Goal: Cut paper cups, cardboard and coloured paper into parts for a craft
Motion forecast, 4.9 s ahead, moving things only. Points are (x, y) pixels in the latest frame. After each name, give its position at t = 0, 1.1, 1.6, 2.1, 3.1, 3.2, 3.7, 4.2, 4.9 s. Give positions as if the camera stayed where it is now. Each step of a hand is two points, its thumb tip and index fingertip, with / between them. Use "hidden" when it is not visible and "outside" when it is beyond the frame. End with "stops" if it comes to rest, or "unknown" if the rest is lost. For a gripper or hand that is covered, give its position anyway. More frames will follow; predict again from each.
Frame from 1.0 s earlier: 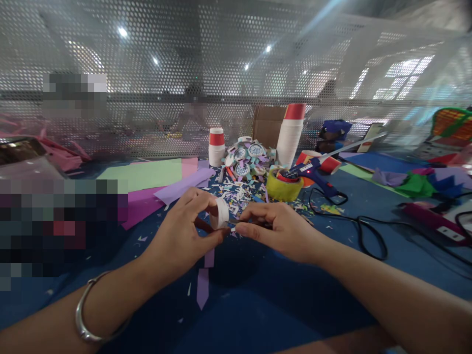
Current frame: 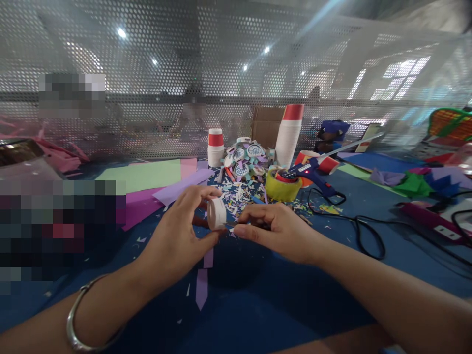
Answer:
white paper cup base: (217, 213) (219, 219) (212, 215) (223, 249) (221, 246) (222, 243) (217, 226) (218, 236) (219, 233)
small metal snips: (239, 223) (245, 222) (251, 217) (248, 225) (246, 229) (247, 227) (244, 218) (243, 227) (245, 226)
left hand: (220, 227)/(221, 198) (214, 226)/(231, 214) (221, 217)/(224, 219) (238, 244)/(233, 253) (237, 246)/(228, 265) (239, 242)/(229, 263) (230, 224)/(224, 241) (231, 236)/(216, 250) (233, 234)/(222, 252)
right hand: (235, 230)/(241, 235) (235, 231)/(245, 240) (237, 226)/(249, 229) (231, 233)/(240, 237) (234, 240)/(239, 242) (234, 234)/(239, 237) (234, 228)/(231, 222) (234, 241)/(240, 236) (235, 235)/(244, 238)

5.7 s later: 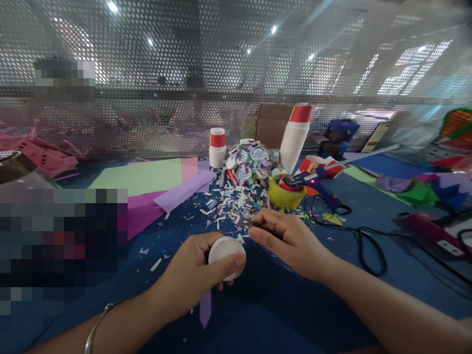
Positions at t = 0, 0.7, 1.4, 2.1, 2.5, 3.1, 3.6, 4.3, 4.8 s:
white paper cup base: (226, 258) (225, 255) (230, 259) (229, 264) (229, 269) (231, 274) (228, 257) (239, 257) (246, 280)
small metal snips: (261, 227) (255, 242) (255, 247) (254, 248) (254, 248) (260, 240) (261, 238) (264, 243) (264, 252)
left hand: (247, 256)/(240, 265) (244, 254)/(234, 265) (253, 269)/(242, 275) (252, 274)/(239, 274) (254, 282)/(241, 279) (256, 284)/(248, 283) (247, 251)/(241, 259) (245, 253)/(232, 248) (249, 260)/(245, 261)
right hand: (249, 230)/(260, 239) (244, 251)/(251, 253) (246, 261)/(254, 259) (246, 257)/(253, 260) (247, 258)/(255, 263) (249, 247)/(257, 253) (249, 249)/(256, 248) (246, 260)/(250, 250) (249, 275)/(250, 260)

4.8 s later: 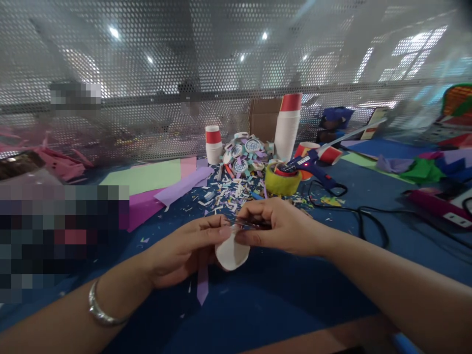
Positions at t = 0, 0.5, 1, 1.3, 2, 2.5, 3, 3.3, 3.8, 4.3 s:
white paper cup base: (232, 249) (224, 234) (216, 212) (220, 216) (219, 212) (218, 214) (217, 216) (212, 212) (220, 217) (221, 218)
small metal snips: (251, 224) (252, 207) (244, 216) (244, 219) (243, 221) (243, 224) (243, 226) (240, 220) (246, 218) (247, 219)
left hand: (234, 228)/(232, 234) (227, 247)/(235, 218) (223, 227)/(219, 197) (223, 230)/(224, 203) (222, 230)/(229, 203) (222, 229)/(222, 203) (215, 229)/(230, 212) (218, 227)/(218, 204) (220, 234)/(228, 208) (217, 232)/(227, 211)
right hand: (236, 244)/(238, 234) (240, 219)/(244, 220) (236, 224)/(237, 225) (236, 228)/(238, 229) (236, 230)/(242, 235) (235, 230)/(246, 238) (235, 233)/(244, 238) (236, 228)/(245, 233) (237, 224)/(248, 232) (236, 227)/(244, 235)

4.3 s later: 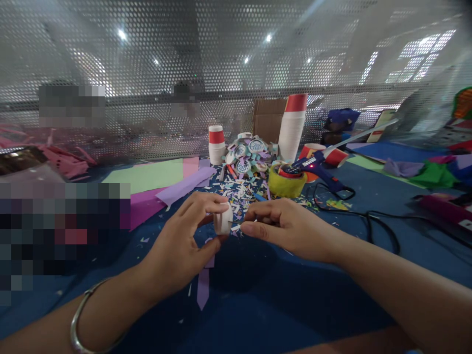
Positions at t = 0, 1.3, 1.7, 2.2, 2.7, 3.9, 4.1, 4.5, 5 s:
white paper cup base: (223, 219) (229, 246) (228, 253) (225, 240) (220, 228) (223, 232) (223, 232) (222, 233) (225, 234)
left hand: (220, 234)/(230, 212) (238, 229)/(236, 254) (247, 248)/(241, 259) (245, 246)/(238, 256) (231, 230)/(238, 227) (234, 238)/(239, 241) (233, 238)/(240, 240) (231, 238)/(243, 232) (241, 236)/(237, 247)
right hand: (240, 229)/(248, 238) (240, 235)/(245, 234) (238, 242)/(244, 243) (239, 240)/(245, 234) (237, 238)/(241, 227) (236, 247)/(248, 235) (238, 248)/(247, 236) (238, 247)/(247, 235) (239, 226)/(248, 225)

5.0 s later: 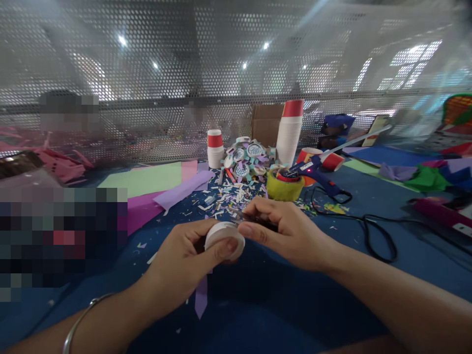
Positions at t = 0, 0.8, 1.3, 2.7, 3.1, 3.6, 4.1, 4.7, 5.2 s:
small metal snips: (251, 220) (253, 224) (245, 228) (248, 233) (248, 232) (253, 215) (248, 225) (250, 225) (253, 214)
left hand: (240, 242)/(236, 253) (245, 248)/(238, 259) (235, 239)/(229, 250) (240, 247)/(228, 265) (241, 247)/(232, 261) (239, 240)/(234, 249) (232, 234)/(228, 243) (234, 237)/(228, 248) (237, 236)/(235, 247)
right hand: (238, 232)/(247, 230) (232, 239)/(242, 234) (237, 242)/(241, 226) (236, 246)/(246, 245) (237, 242)/(247, 246) (241, 221)/(252, 231) (238, 234)/(247, 234) (238, 237)/(247, 235) (238, 221)/(250, 228)

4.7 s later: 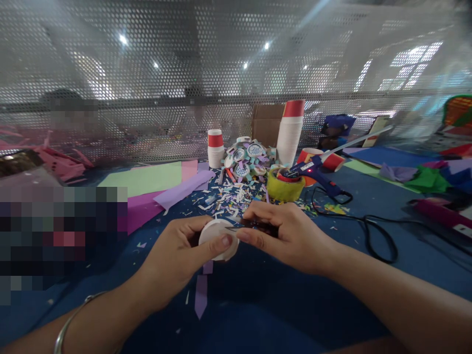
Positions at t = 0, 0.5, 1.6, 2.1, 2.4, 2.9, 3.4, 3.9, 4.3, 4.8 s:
white paper cup base: (218, 239) (219, 242) hidden (223, 244) (222, 244) (218, 229) (211, 224) (216, 226) (223, 225) (231, 228)
small metal snips: (251, 225) (254, 214) (249, 234) (248, 236) (252, 233) (262, 211) (248, 235) (246, 245) hidden hidden
right hand: (239, 237)/(248, 236) (239, 221)/(251, 228) (239, 245)/(237, 239) (246, 249)/(245, 243) (244, 246)/(244, 242) (247, 216)/(258, 223) (253, 240)/(252, 233) (250, 250)/(255, 239) (237, 248)/(235, 239) (239, 241)/(238, 245)

